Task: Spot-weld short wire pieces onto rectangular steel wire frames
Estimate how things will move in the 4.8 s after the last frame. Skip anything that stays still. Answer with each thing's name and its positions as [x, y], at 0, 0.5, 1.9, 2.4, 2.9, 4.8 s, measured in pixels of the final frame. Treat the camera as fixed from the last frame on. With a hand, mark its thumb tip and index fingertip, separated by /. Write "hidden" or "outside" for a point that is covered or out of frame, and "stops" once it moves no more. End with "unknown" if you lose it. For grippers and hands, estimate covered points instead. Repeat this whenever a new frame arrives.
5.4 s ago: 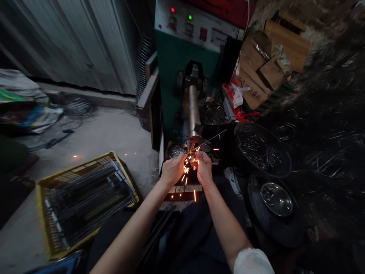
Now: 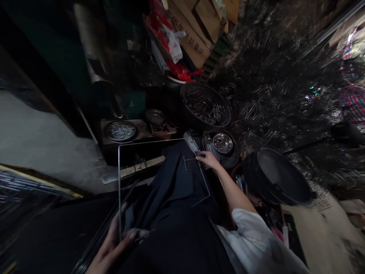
rectangular steel wire frame: [160, 185] [159, 177] [147, 175] [145, 173] [147, 168] [125, 184]
U-shaped short wire piece: [191, 161] [171, 149] [136, 133] [130, 127] [129, 123] [110, 138]
left hand: [135, 228]/[125, 206] [141, 222]/[126, 200] unknown
right hand: [195, 158]/[197, 158] [176, 132]/[178, 138] [135, 120]/[142, 124] [133, 114]/[140, 118] [134, 110]/[140, 114] [132, 110]/[136, 116]

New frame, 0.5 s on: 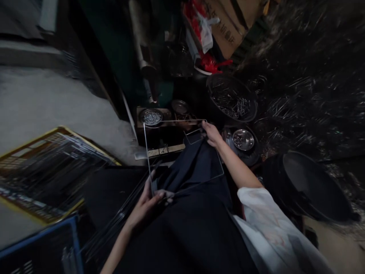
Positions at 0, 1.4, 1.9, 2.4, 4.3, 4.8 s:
rectangular steel wire frame: [181, 158] [171, 156] [170, 153] [172, 149] [155, 158] hidden
U-shaped short wire piece: [194, 135] [167, 117] [162, 111] [162, 107] [147, 118] hidden
right hand: [200, 120]/[201, 126] [166, 105]/[172, 110] [166, 99]/[170, 104] [167, 95]/[171, 100] [166, 95]/[168, 101] [232, 133]/[232, 134]

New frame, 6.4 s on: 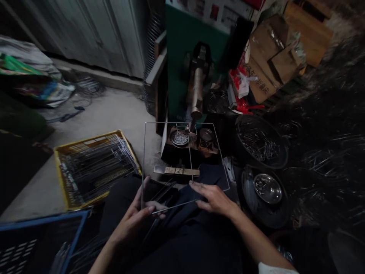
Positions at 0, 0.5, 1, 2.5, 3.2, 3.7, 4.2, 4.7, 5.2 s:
rectangular steel wire frame: [184, 161] [187, 162] [187, 160] [185, 110] [190, 123] [187, 121] [186, 112] [184, 107] [185, 109]
U-shaped short wire piece: [184, 129] [186, 126] [187, 126] [187, 88] [196, 98] [188, 103] [188, 90] [185, 85] [186, 88]
straight wire crosspiece: [190, 156] [192, 152] [193, 152] [189, 108] [197, 132] [193, 128] [190, 109] [188, 106] [188, 107]
left hand: [154, 203]/[147, 181] [154, 201]/[148, 179] [156, 196]/[150, 177] [162, 133]/[155, 117] [172, 151]/[162, 134] [162, 142]/[157, 126] [162, 132]/[155, 117] [160, 129]/[152, 114] [160, 129]/[154, 115]
right hand: [198, 203]/[189, 184] [200, 201]/[190, 183] [201, 198]/[192, 180] [194, 136]/[198, 139] [196, 153]/[202, 157] [198, 146]/[200, 146] [197, 136]/[198, 138] [195, 132]/[197, 135] [197, 132]/[200, 132]

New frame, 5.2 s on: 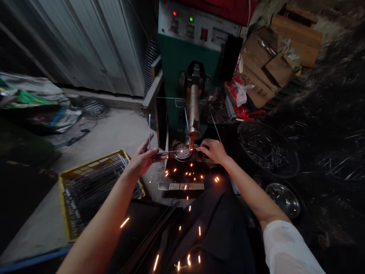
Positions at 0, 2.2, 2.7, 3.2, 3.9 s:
rectangular steel wire frame: [184, 126] hidden hidden [198, 172] [174, 171]
small metal pin: hidden hidden hidden [262, 174] [193, 160]
right hand: [198, 148]/[202, 147] [280, 196]/[278, 196] unknown

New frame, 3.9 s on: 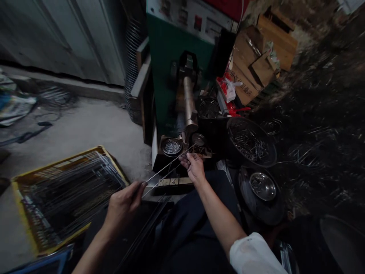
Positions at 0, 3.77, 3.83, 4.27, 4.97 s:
rectangular steel wire frame: [168, 166] hidden hidden [181, 159] [187, 155]
small metal pin: hidden [236, 182] [234, 183] [225, 181] [187, 162]
right hand: [187, 152]/[189, 155] [236, 183]/[234, 183] [234, 183]/[232, 183] [225, 182]/[224, 182] [188, 163]/[188, 165]

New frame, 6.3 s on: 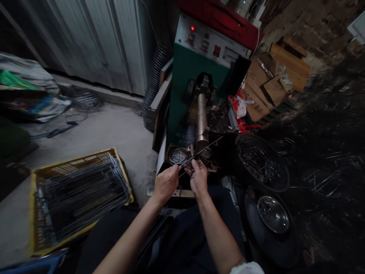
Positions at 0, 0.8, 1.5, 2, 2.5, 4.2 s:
rectangular steel wire frame: [199, 154] [204, 153] [195, 163] [128, 181] [59, 198] hidden
left hand: [178, 169]/[178, 174] [184, 163]/[184, 167] [170, 172]/[172, 176] unknown
right hand: [192, 159]/[193, 162] [198, 158]/[197, 161] [184, 198]/[185, 201] [174, 222]/[173, 223] [176, 229]/[175, 228] [230, 187]/[227, 186]

